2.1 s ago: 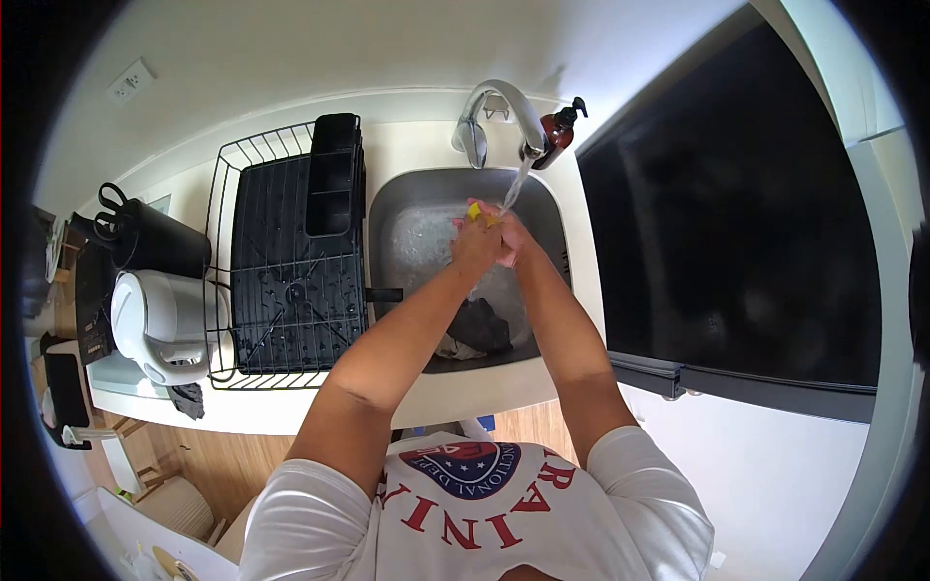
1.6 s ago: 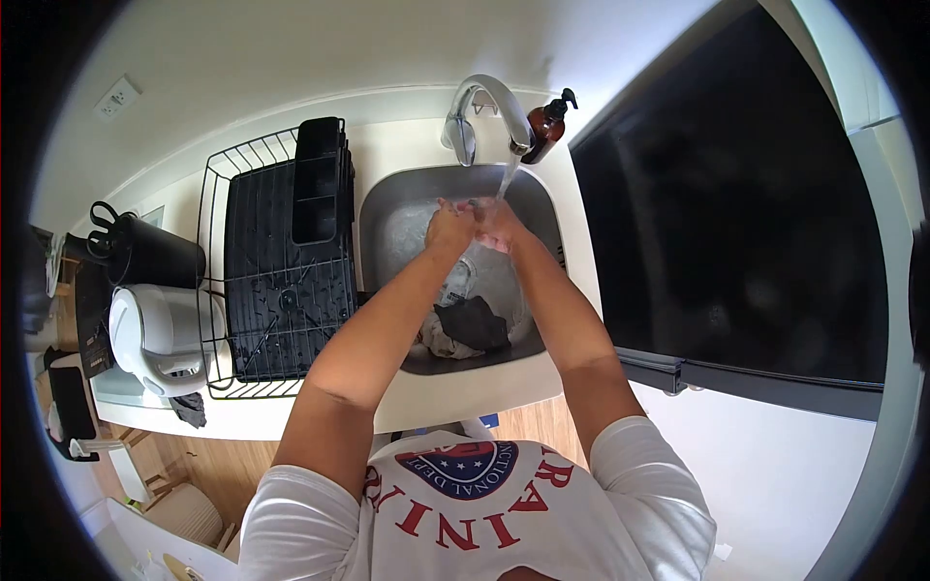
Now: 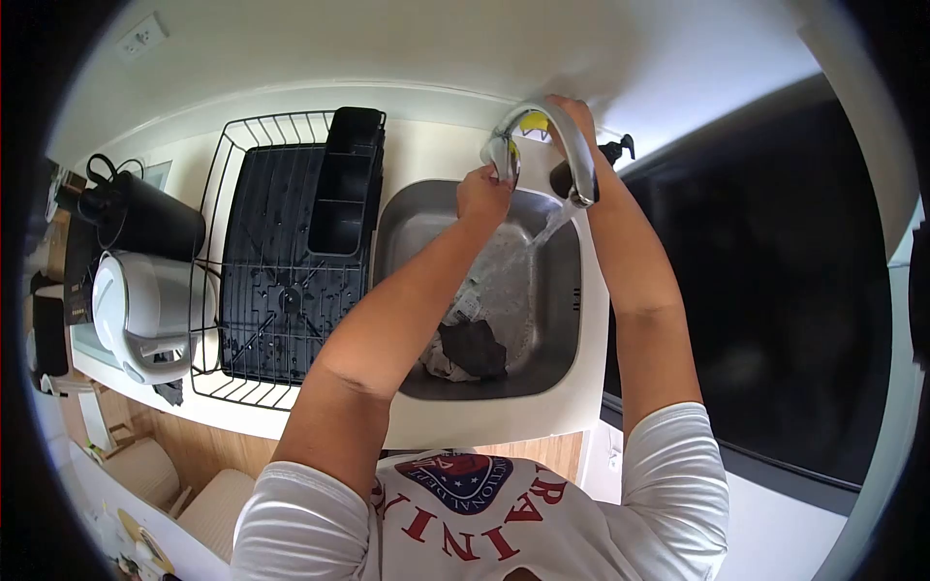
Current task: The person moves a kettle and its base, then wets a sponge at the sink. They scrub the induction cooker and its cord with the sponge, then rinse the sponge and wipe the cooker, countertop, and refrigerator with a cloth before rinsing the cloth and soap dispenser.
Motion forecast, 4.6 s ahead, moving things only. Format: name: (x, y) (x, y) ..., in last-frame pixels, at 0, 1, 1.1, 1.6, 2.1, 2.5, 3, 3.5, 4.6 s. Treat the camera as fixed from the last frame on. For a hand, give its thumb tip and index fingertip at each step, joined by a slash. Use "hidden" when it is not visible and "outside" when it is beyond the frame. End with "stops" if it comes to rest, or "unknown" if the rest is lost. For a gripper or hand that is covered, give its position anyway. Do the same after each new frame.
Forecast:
gray cleaning cloth: (170, 391) (170, 391) (170, 391) (163, 347) (64, 328) (75, 281) (103, 197) (122, 199) (105, 286)
chrome faucet handle: (503, 160) (521, 151) stops
left hand: (508, 183)/(499, 173) (545, 327)/(528, 250) (466, 400)/(453, 312) (115, 443)/(102, 427) (52, 359)/(59, 338) (57, 302)/(61, 295) (68, 278)/(67, 267) (67, 290)/(65, 279) (70, 293)/(69, 282)
right hand: (544, 112)/(542, 106) (530, 311)/(547, 286) (476, 366)/(475, 315) (147, 373)/(141, 347) (50, 343)/(52, 327) (62, 303)/(59, 283) (83, 202)/(92, 180) (98, 192)/(108, 191) (84, 297)/(84, 275)

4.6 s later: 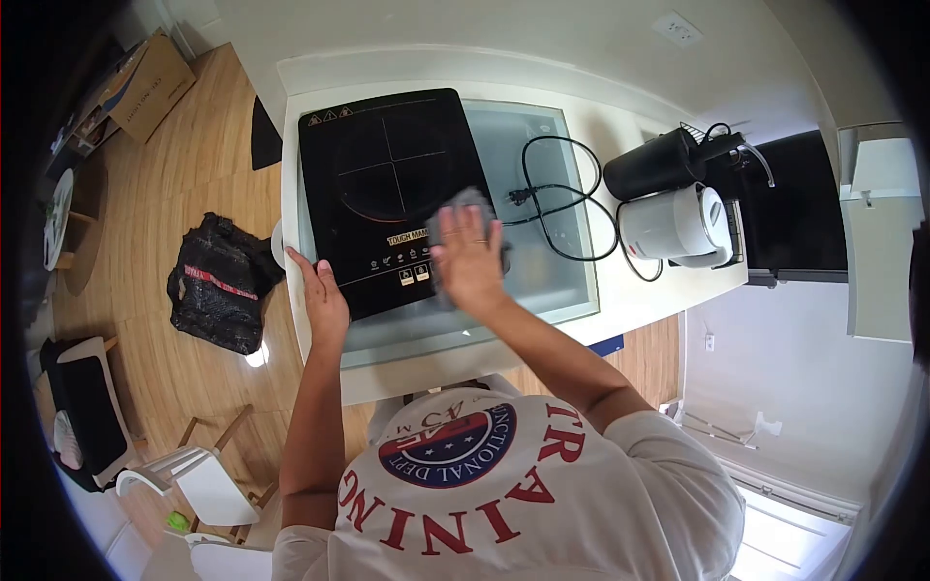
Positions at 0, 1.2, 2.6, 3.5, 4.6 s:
gray cleaning cloth: (468, 232) (554, 193) (762, 249) (705, 213) (717, 199)
white cabinet door: (879, 269) (879, 269) (868, 278) (823, 110) hidden
chrome faucet handle: (701, 155) (701, 155) (701, 155) (707, 153) (721, 158)
left hand: (325, 261)/(292, 247) (334, 257)/(300, 244) (783, 236)/(773, 237) (717, 200)/(708, 196) (712, 187)/(710, 187)
right hand: (437, 250)/(447, 212) (581, 182)/(580, 166) (838, 286)/(856, 298) (721, 167)/(719, 171) (742, 188)/(736, 189)

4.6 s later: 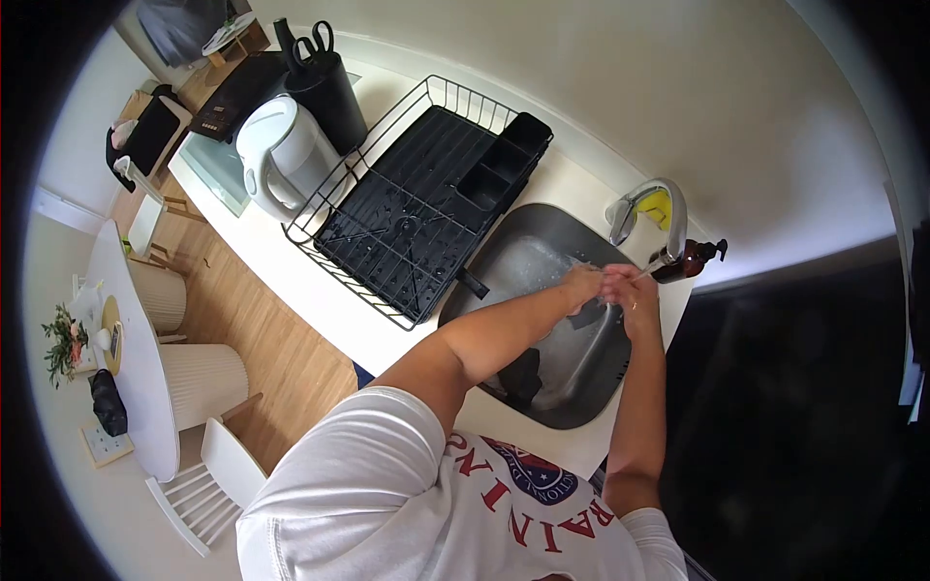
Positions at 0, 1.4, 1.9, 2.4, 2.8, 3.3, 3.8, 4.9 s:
gray cleaning cloth: (590, 302) (593, 301) (595, 302) (583, 305) (587, 322) (563, 315) (545, 316) (564, 365)
left hand: (602, 285)/(603, 286) (595, 282)/(599, 288) (606, 271)/(609, 276) (594, 282)/(601, 274) (607, 296)/(617, 291) (579, 288)/(591, 278) (543, 287)/(549, 275) (540, 369)/(572, 327)
right hand: (611, 271)/(601, 272) (604, 284)/(599, 285) (619, 288)/(603, 278) (613, 292)/(581, 281) (586, 312)/(584, 299) (545, 316)/(545, 312) (529, 317)/(537, 320) (546, 399)/(561, 342)

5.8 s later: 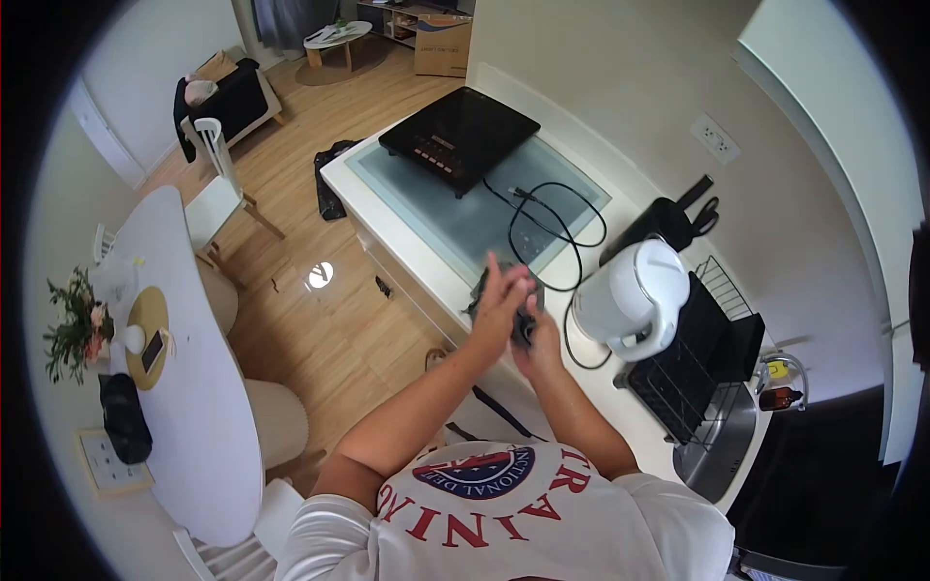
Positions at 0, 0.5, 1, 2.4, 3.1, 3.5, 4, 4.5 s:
gray cleaning cloth: (506, 305) (504, 180) hidden (487, 198) (494, 431) (496, 337) (511, 459) (526, 358)
black induction cooker: (459, 137) (454, 138) (463, 125) (478, 132) (480, 136) (486, 131) stops
black power cord: (552, 229) (552, 229) (552, 229) (524, 218) (491, 324) (460, 227) (500, 225) (489, 128)
left hand: (514, 275)/(489, 260) (432, 155)/(429, 157) (428, 139)/(438, 143) (419, 135)/(432, 137) (427, 143)/(435, 143) (476, 306)/(518, 271) (482, 108)/(496, 77) (359, 33)/(361, 23)
right hand: (542, 292)/(524, 284) (522, 168)/(512, 173) (510, 125)/(496, 126) (478, 192)/(485, 215) (517, 407)/(502, 431) (510, 330)/(508, 354) (548, 452)/(525, 469) (509, 356)/(515, 356)

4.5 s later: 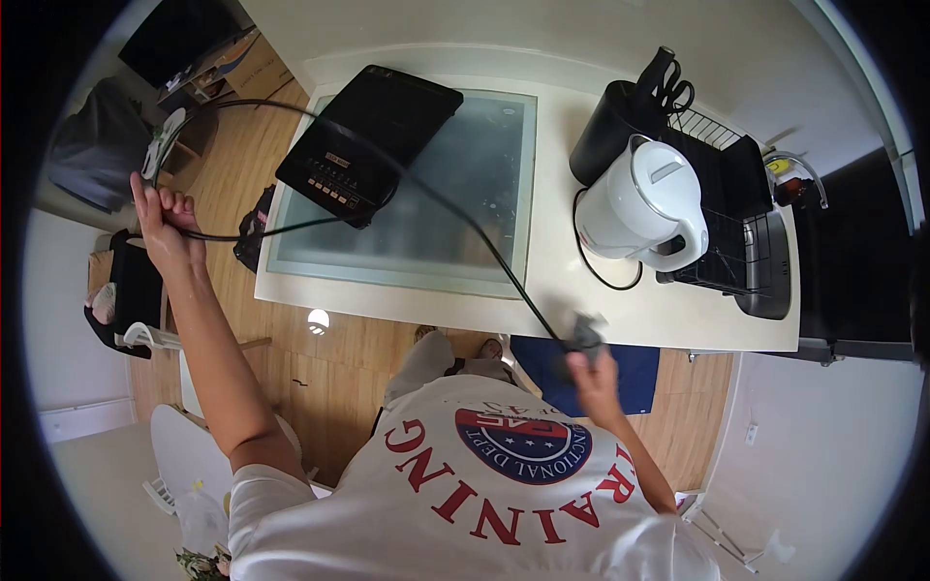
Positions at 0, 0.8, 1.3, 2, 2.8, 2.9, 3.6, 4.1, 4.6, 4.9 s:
gray cleaning cloth: (584, 340) (438, 131) (394, 221) (504, 97) (529, 91) (536, 87) (458, 82) (304, 97) (311, 101) (293, 146)
black induction cooker: (369, 142) (361, 147) (364, 144) (374, 148) (379, 148) (379, 148) (361, 175) (359, 172) (361, 173) (369, 182)
black power cord: (385, 157) (360, 279) (346, 286) (341, 277) (314, 251) (314, 252) (345, 298) (347, 298) (355, 305) (362, 303)
left hand: (157, 189)/(152, 169) (296, 180)/(272, 185) (312, 172)/(303, 176) (312, 172)/(296, 179) (302, 148)/(296, 148) (303, 153)/(298, 151) (302, 226)/(295, 218) (301, 219)/(295, 213) (302, 222)/(294, 214) (307, 213)/(299, 204)
right hand: (571, 353)/(572, 340) (447, 94)/(443, 101) (399, 220)/(407, 192) (486, 100)/(505, 79) (526, 91)/(541, 80) (532, 84)/(544, 78) (454, 90)/(454, 79) (315, 104)/(303, 100) (326, 100)/(319, 93) (297, 144)/(289, 140)

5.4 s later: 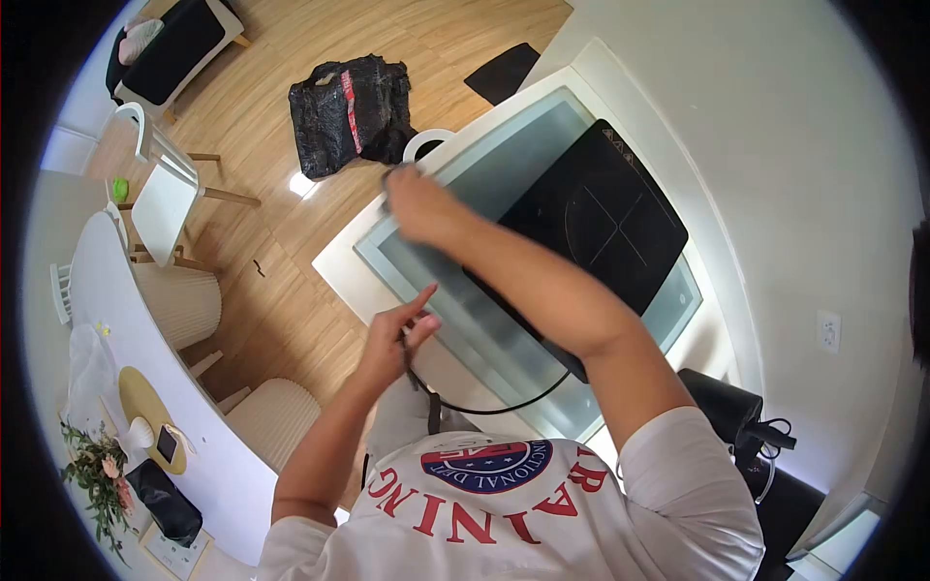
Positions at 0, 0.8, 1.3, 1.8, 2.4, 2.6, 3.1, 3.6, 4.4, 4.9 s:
gray cleaning cloth: (395, 186) (452, 342) (534, 428) (603, 488) (510, 429) (550, 331) (768, 228) (724, 261) (605, 356) (665, 378)
black power cord: (472, 410) (432, 330) (422, 334) (430, 287) (410, 290) (392, 321) (384, 163) (619, 113) (511, 350) (511, 350)
left hand: (437, 316)/(430, 284) (395, 289)/(440, 230) (294, 292)/(333, 270) (273, 219)/(275, 226) (313, 194)/(322, 176) (271, 206)/(295, 145) (198, 293)/(164, 218) (494, 108)/(491, 76) (560, 169)/(557, 133) (560, 181)/(562, 139)
right hand: (402, 208)/(406, 190) (425, 360)/(467, 330) (522, 433)/(547, 415) (608, 491)/(608, 486) (518, 410)/(519, 388) (529, 325)/(563, 230) (769, 198)/(768, 188) (731, 214)/(733, 240) (620, 341)/(608, 344) (678, 373)/(672, 372)

